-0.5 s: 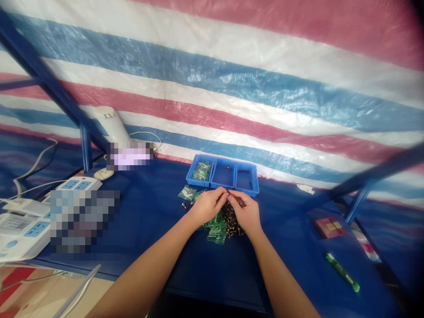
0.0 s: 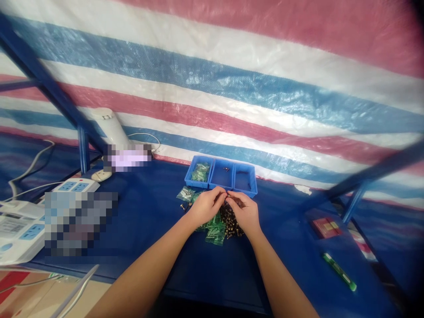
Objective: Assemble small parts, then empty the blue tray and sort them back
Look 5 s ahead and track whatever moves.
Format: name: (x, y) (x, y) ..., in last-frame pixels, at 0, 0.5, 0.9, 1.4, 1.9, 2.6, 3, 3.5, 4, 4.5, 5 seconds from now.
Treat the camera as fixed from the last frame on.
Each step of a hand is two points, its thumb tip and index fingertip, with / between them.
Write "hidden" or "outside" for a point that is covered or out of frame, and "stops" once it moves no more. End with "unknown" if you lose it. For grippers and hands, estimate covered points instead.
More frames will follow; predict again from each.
small black and brass part: (227, 194) (226, 194) (227, 195) (228, 194) (227, 194) (227, 195) (226, 194) (226, 195) (228, 193) (225, 172) (225, 172)
left hand: (225, 196)/(227, 198) (225, 196)/(226, 198) (226, 197)/(227, 197) (225, 196)/(227, 196) (225, 197)/(226, 199) (225, 197)/(226, 198) (225, 197)/(225, 199) (224, 197)/(225, 201) (224, 194)/(222, 198) (220, 190)/(215, 200) (223, 193)/(219, 202)
right hand: (229, 198)/(228, 193) (229, 199)/(227, 194) (230, 198)/(228, 193) (231, 198)/(229, 192) (231, 198)/(228, 192) (229, 198)/(228, 193) (229, 199)/(228, 193) (229, 198)/(228, 193) (230, 195)/(229, 191) (228, 206)/(226, 202) (228, 204)/(223, 204)

